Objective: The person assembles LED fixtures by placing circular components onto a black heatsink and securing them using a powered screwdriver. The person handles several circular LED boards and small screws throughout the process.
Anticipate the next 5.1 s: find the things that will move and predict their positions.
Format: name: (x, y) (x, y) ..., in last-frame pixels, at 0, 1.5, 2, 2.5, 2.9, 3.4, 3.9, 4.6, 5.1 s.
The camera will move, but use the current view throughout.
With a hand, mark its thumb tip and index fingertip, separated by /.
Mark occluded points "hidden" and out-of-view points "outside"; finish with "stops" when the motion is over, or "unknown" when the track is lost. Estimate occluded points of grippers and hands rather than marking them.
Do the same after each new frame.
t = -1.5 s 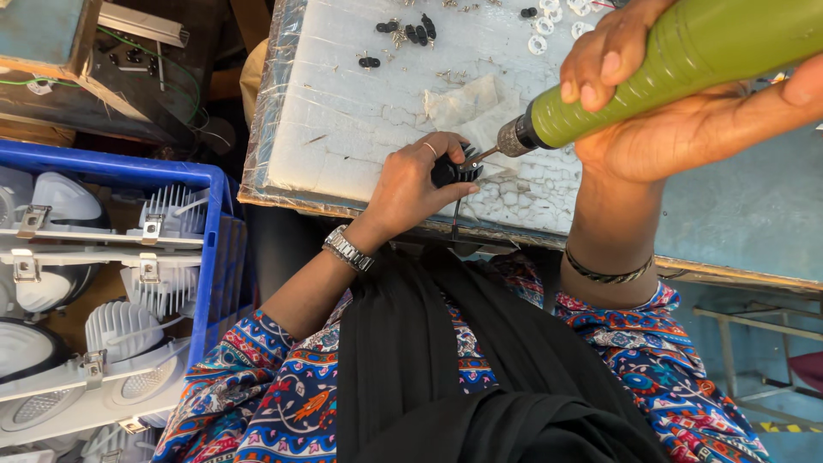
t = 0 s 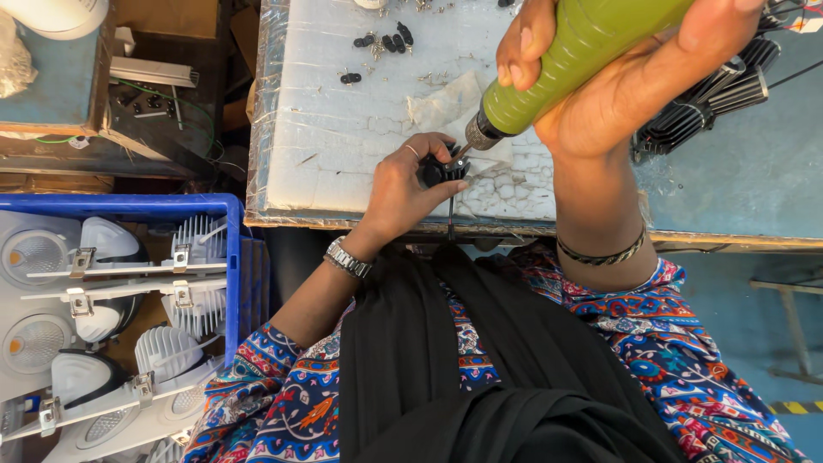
green powered screwdriver: (566, 62) (584, 51) (631, 59) (640, 53) (677, 62) (638, 81) (629, 75) (646, 67) (626, 75)
left hand: (461, 185)/(439, 159) (439, 167)/(441, 153) (445, 152)/(437, 137) (464, 90)/(450, 87) (422, 151)/(422, 128) (432, 179)/(433, 147) (438, 182)/(437, 145) (438, 197)/(435, 157) (439, 197)/(435, 177)
right hand: (740, 27)/(563, 23) outside/(616, 13) outside/(666, 34) outside/(682, 14) outside/(717, 30) outside/(695, 61) outside/(681, 33) outside/(730, 32) (804, 48)/(722, 46)

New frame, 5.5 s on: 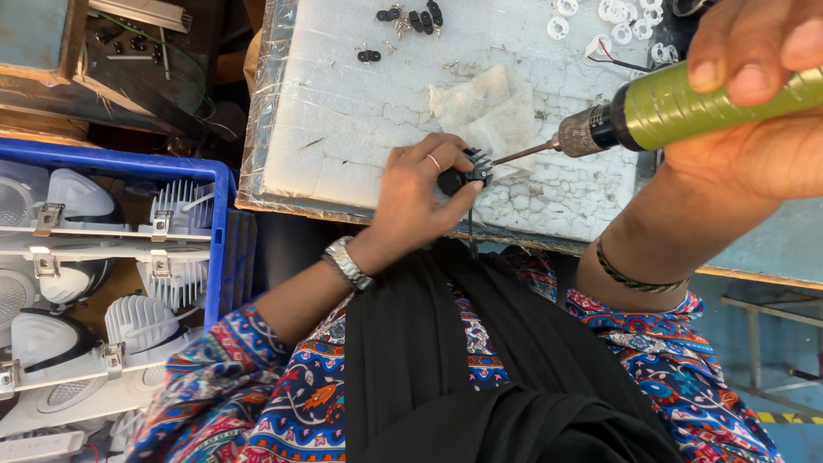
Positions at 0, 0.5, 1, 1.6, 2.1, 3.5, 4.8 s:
green powered screwdriver: (688, 105) (666, 120) (634, 136) (609, 134) (597, 156) (721, 66) (628, 131)
right hand: outside/(800, 93) (816, 110)/(797, 116) (786, 126)/(743, 127) (739, 123)/(704, 118) (747, 204)/(697, 114) outside/(742, 36) (756, 113)/(746, 128)

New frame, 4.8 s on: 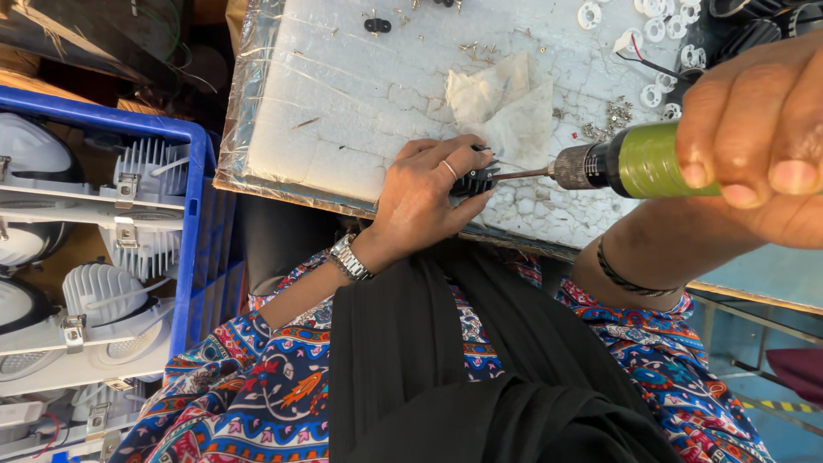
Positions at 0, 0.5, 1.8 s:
black finned heatsink with wire: (472, 177) (473, 179) (477, 201)
left hand: (485, 194)/(484, 159) (483, 197)/(483, 159) (478, 227)/(487, 201)
right hand: outside/(804, 178) (808, 172)/(802, 180) (541, 123)/(515, 81)

